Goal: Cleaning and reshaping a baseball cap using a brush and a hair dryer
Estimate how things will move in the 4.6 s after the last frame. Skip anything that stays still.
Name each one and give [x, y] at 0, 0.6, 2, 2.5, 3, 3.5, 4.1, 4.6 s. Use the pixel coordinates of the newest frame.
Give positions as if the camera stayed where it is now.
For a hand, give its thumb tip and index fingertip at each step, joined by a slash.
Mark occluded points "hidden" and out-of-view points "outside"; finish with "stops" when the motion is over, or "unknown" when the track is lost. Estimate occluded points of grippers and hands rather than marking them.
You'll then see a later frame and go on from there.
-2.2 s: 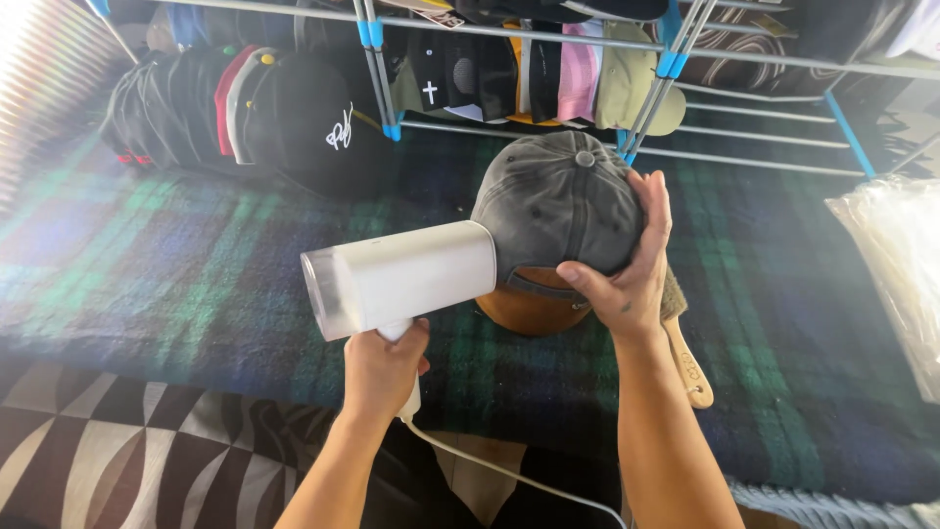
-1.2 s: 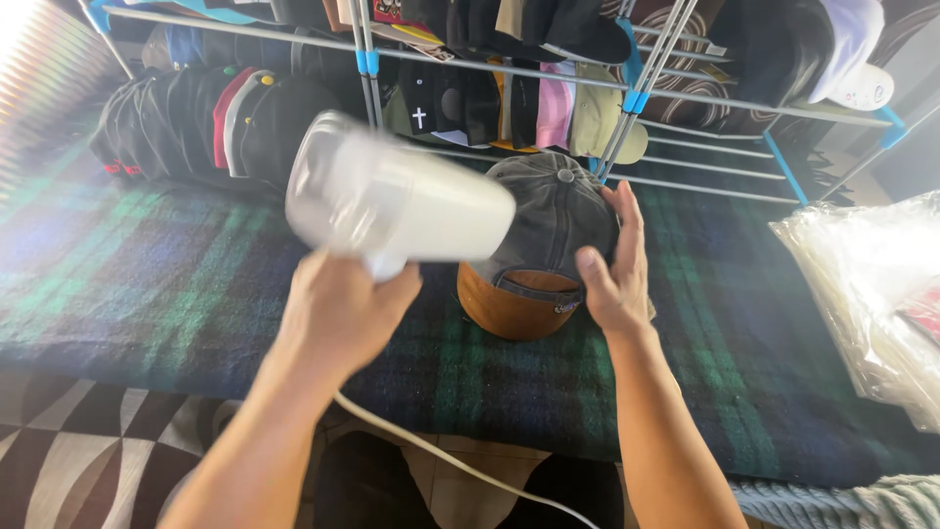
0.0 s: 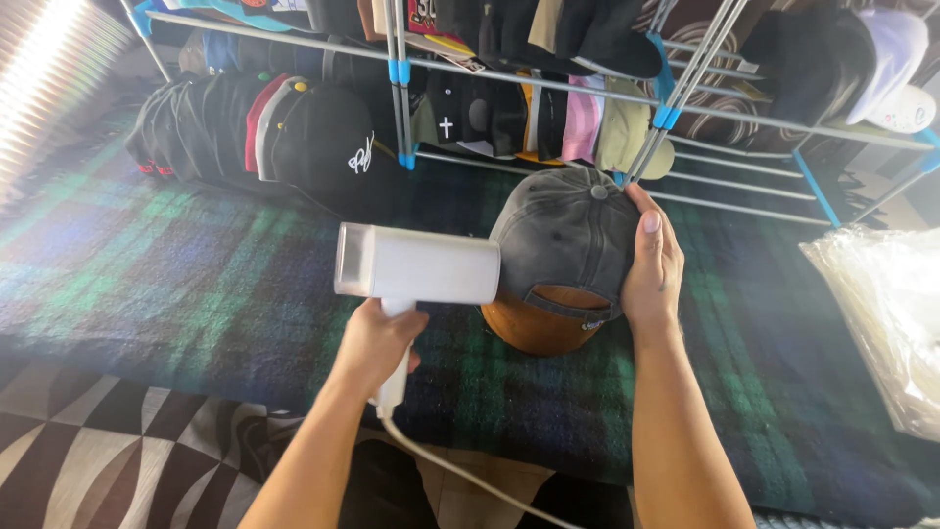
white hair dryer: [417, 269] [518, 119] [580, 92] [462, 142] [422, 222] [444, 156] [400, 173] [590, 130]
left hand: [422, 315]/[411, 321] [506, 184]/[478, 163] [530, 120]/[525, 84] [436, 174]/[419, 184] [413, 266]/[406, 260] [445, 216]/[421, 211] [412, 248]/[381, 241] [526, 181]/[531, 158]

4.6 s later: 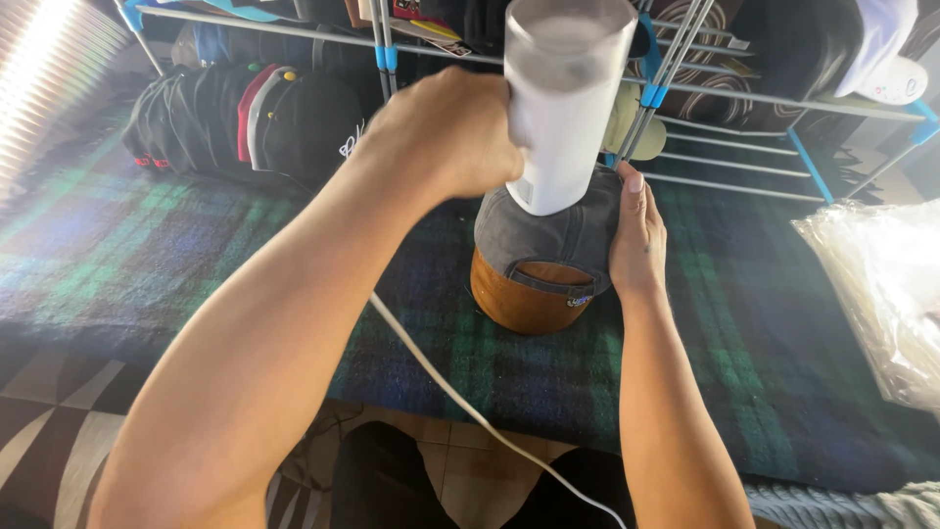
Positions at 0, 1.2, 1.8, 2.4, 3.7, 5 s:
white hair dryer: [561, 106] [412, 245] [508, 131] [417, 289] [507, 294] [650, 135]
washed gray baseball cap: [551, 235] [567, 217] [562, 237] [552, 217] [590, 224] [548, 235]
left hand: [500, 159]/[507, 137] [420, 296]/[412, 300] [475, 209]/[458, 177] [428, 328]/[420, 349] [539, 388]/[529, 387] [532, 141]/[542, 150]
right hand: [638, 176]/[619, 165] [593, 115]/[559, 147] [556, 108]/[567, 145] [573, 108]/[559, 153] [493, 423]/[474, 380] [653, 191]/[656, 186]

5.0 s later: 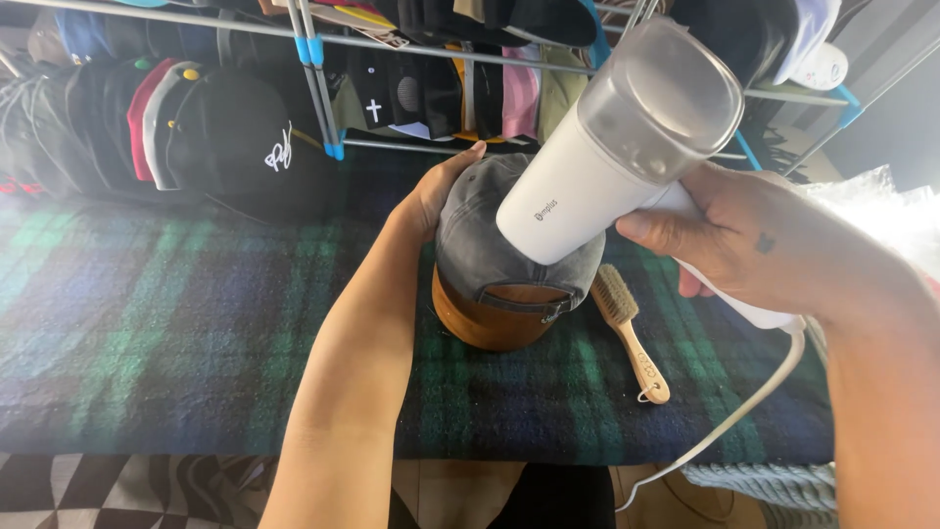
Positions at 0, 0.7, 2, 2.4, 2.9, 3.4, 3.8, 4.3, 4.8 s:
white hair dryer: [617, 150] [600, 184] [705, 252] [673, 258] [679, 331] [696, 226] [661, 135] [654, 126] [682, 228]
washed gray baseball cap: [507, 247] [482, 231] [510, 227] [497, 225] [511, 225] [503, 227] [510, 231] stops
left hand: [481, 146]/[491, 151] [475, 159]/[498, 172] [437, 199]/[458, 217] [430, 206]/[458, 205] [425, 210]/[443, 199] [419, 187]/[433, 181] [435, 198]/[456, 209] [437, 200]/[442, 209] [433, 205]/[445, 211]
right hand: [627, 215]/[623, 202] [594, 270]/[619, 256] [701, 307]/[711, 384] [651, 317]/[643, 270] [668, 367]/[649, 386] [698, 285]/[688, 305] [680, 170]/[680, 156] [675, 142]/[672, 172] [694, 249]/[674, 271]

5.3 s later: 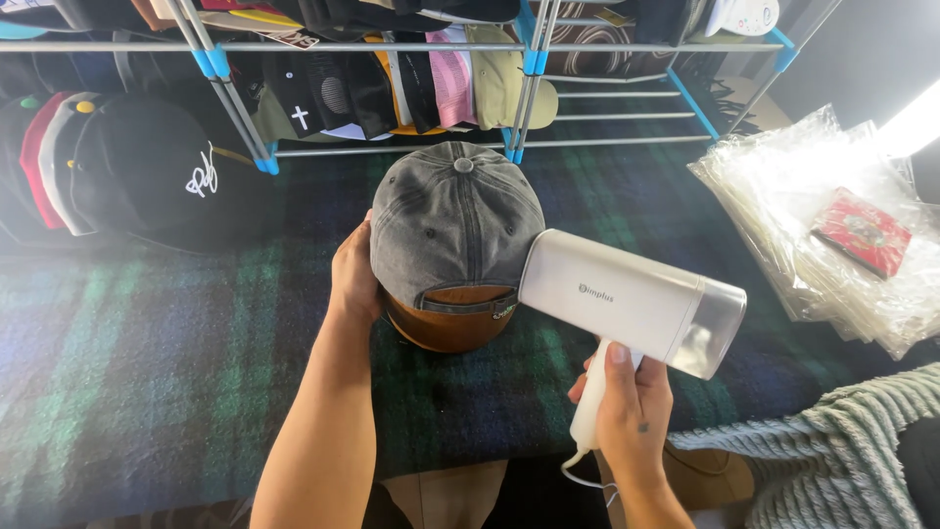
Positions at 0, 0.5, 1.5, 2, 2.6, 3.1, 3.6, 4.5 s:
white hair dryer: [629, 306] [619, 176] [625, 314] [603, 171] [642, 198] [585, 99] [574, 110] [640, 263]
left hand: [374, 218]/[392, 216] [370, 221]/[388, 211] [366, 220]/[376, 212] [367, 223]/[375, 208] [365, 219]/[386, 236] [366, 219]/[385, 238] [366, 220]/[376, 210] [367, 220]/[374, 209]
right hand: [621, 339]/[601, 351] [638, 194]/[622, 220] [618, 352]/[598, 356] [622, 183]/[610, 209] [662, 250]/[666, 284] [601, 140]/[613, 137] [596, 114]/[601, 157] [638, 294]/[625, 322]

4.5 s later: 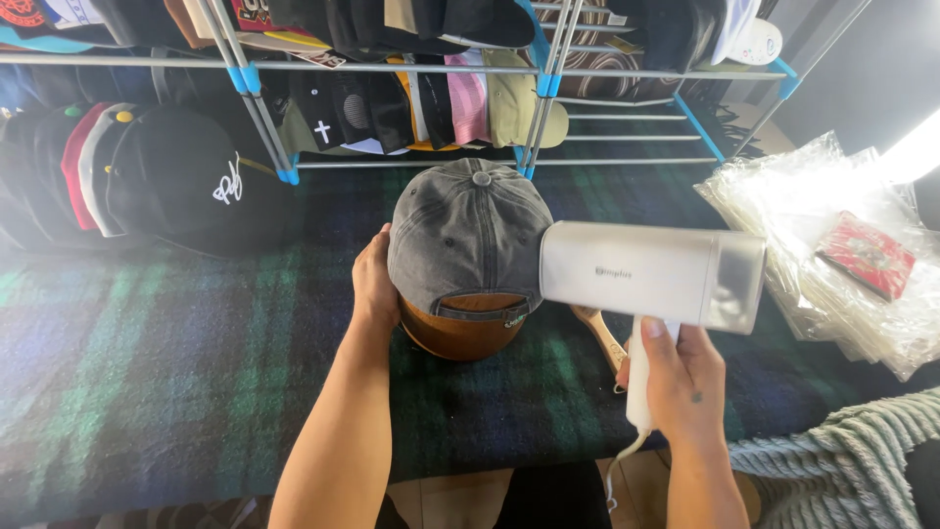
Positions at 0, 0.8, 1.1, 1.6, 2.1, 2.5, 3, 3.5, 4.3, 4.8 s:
white hair dryer: [651, 279] [653, 223] [645, 205] [544, 161] [547, 257] [628, 260] [645, 280] [623, 139] [597, 185] [384, 116]
washed gray baseball cap: [468, 235] [475, 237] [465, 237] [455, 259] [436, 222] [457, 237] [467, 235] [474, 237] [456, 233] [483, 244]
left hand: [386, 232]/[393, 222] [388, 231]/[396, 224] [388, 228]/[400, 226] [386, 229]/[411, 224] [387, 229]/[410, 228] [386, 229]/[411, 226] [387, 227]/[404, 247] [387, 230]/[399, 225] [395, 218]/[405, 232] [380, 240]/[396, 237]
right hand: [648, 309]/[635, 337] [660, 254]/[657, 281] [658, 268]/[671, 291] [561, 232]/[556, 186] [590, 325]/[657, 332] [622, 328]/[652, 277] [651, 341]/[654, 336] [644, 163]/[642, 191] [611, 259]/[651, 290] [411, 166]/[448, 146]

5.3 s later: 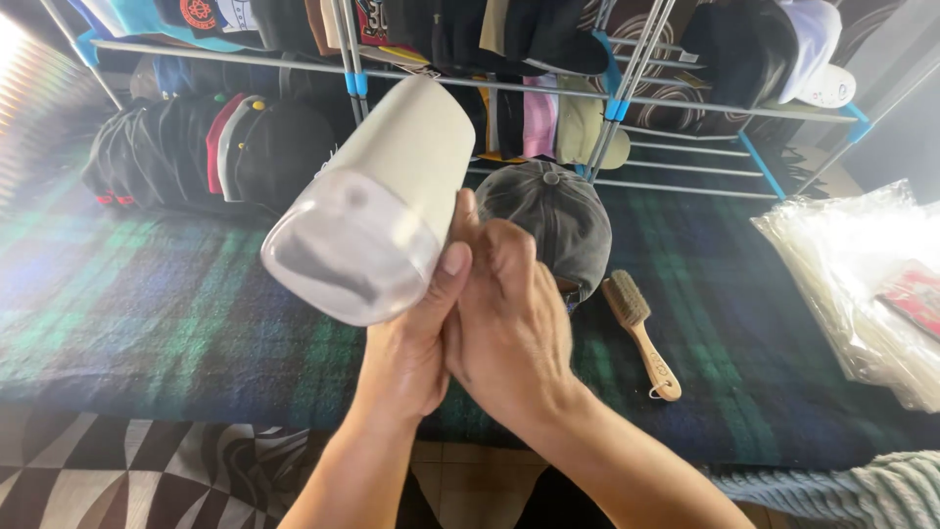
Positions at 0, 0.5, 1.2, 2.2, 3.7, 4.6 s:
white hair dryer: [379, 203] [435, 126] [536, 107] [377, 252] [402, 208] [319, 275]
washed gray baseball cap: [552, 220] [535, 231] [542, 242] [540, 233] [542, 232] [533, 222]
left hand: [458, 252]/[457, 187] [455, 190]/[443, 207] [505, 155]/[472, 156] [396, 293]/[387, 306] [403, 247]/[386, 260] [323, 297]/[288, 350]
right hand: [439, 273]/[451, 228] [606, 213]/[603, 188] [613, 194]/[580, 194] [624, 214]/[590, 217] [624, 219]/[596, 221] [585, 176]/[603, 154]

